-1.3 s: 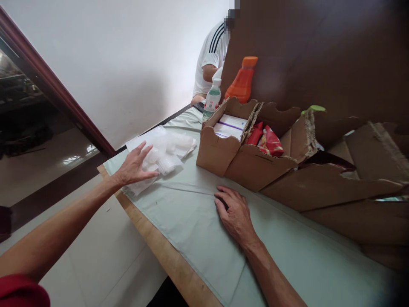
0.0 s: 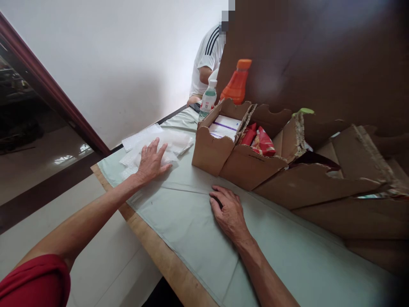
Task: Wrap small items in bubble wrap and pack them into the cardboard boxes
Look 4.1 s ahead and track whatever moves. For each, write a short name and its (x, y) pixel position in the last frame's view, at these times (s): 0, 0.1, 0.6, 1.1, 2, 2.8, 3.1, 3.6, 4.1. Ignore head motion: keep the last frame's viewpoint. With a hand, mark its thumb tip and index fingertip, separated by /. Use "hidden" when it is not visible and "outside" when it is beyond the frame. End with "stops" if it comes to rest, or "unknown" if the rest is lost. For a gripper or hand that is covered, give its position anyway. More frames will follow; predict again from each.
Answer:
left hand: (169, 164)/(166, 145) (168, 164)/(167, 145) (176, 161)/(174, 141) (184, 151)/(182, 133) (197, 202)/(200, 186) (180, 260)/(181, 227) (172, 245)/(178, 229) (206, 198)/(209, 189) (210, 193)/(210, 179)
right hand: (212, 198)/(208, 195) (212, 198)/(207, 195) (212, 198)/(207, 195) (213, 198)/(208, 196) (210, 199)/(205, 194) (179, 242)/(179, 219) (175, 251)/(176, 224) (171, 262)/(173, 231) (173, 262)/(174, 232)

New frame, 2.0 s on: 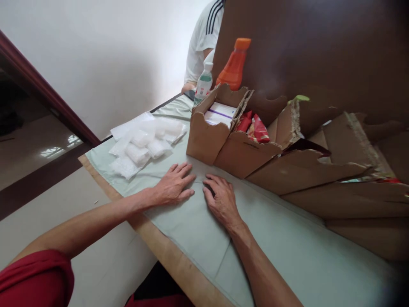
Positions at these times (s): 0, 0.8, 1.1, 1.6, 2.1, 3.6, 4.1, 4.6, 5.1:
left hand: (193, 191)/(196, 175) (176, 245)/(177, 215) (168, 231)/(174, 217) (202, 187)/(205, 177) (205, 181)/(206, 168) (256, 222)/(253, 200) outside/(305, 306) outside/(301, 306) outside
right hand: (206, 187)/(201, 182) (175, 228)/(175, 207) (171, 237)/(172, 212) (167, 247)/(169, 219) (169, 247)/(170, 220) (296, 259)/(296, 236) outside outside outside

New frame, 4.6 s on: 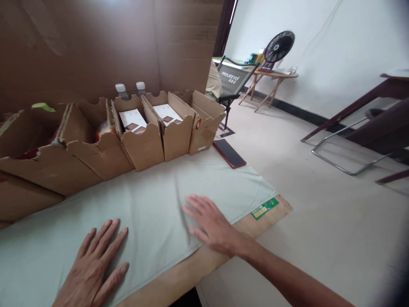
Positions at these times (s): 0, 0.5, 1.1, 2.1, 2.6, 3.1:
cardboard box with red snack packets: (206, 122) (206, 122) (206, 122) (214, 136) (193, 175) (190, 160)
left hand: (122, 263)/(127, 231) (192, 206)/(190, 185) (216, 266)/(219, 228) (225, 274)/(221, 226) (199, 261)/(199, 231) (187, 212)/(163, 184)
right hand: (191, 226)/(184, 210) (225, 162)/(235, 152) (229, 158)/(233, 149) (230, 140)/(221, 142) (253, 199)/(251, 180) unknown

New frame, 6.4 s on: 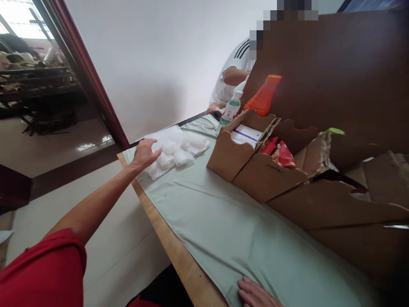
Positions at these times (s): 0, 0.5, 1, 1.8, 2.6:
bubble wrap sheet: (161, 135) (164, 135) (214, 163) outside outside
left hand: (159, 150)/(157, 142) (155, 137)/(157, 136) (190, 134)/(187, 139) outside outside

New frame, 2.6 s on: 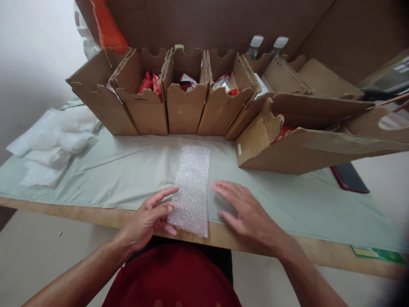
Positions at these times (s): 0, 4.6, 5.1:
bubble wrap sheet: (192, 189) (194, 175) (194, 175)
left hand: (179, 204)/(180, 190) (178, 193)/(179, 178) (178, 193)/(180, 178)

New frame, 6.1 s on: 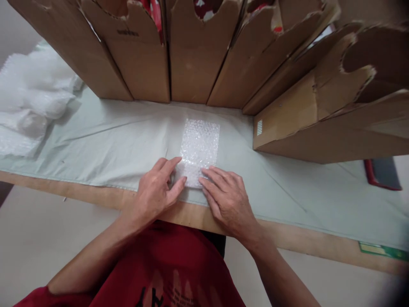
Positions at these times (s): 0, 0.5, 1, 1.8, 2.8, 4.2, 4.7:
bubble wrap sheet: (199, 153) (202, 154) (204, 157) (205, 173) (268, 201) hidden hidden
cardboard box with red snack packets: (329, 111) (329, 111) (329, 111) (329, 111) (329, 111) outside outside
left hand: (180, 176)/(182, 159) (184, 168)/(190, 155) (191, 179)/(195, 162) (188, 185)/(181, 166) (217, 180)/(210, 154) (346, 138)/(392, 142) (304, 141)/(354, 70)
right hand: (207, 187)/(196, 181) (214, 175)/(209, 165) (212, 179)/(205, 173) (217, 182)/(212, 172) (299, 215)/(293, 197) (337, 125)/(318, 132) unknown

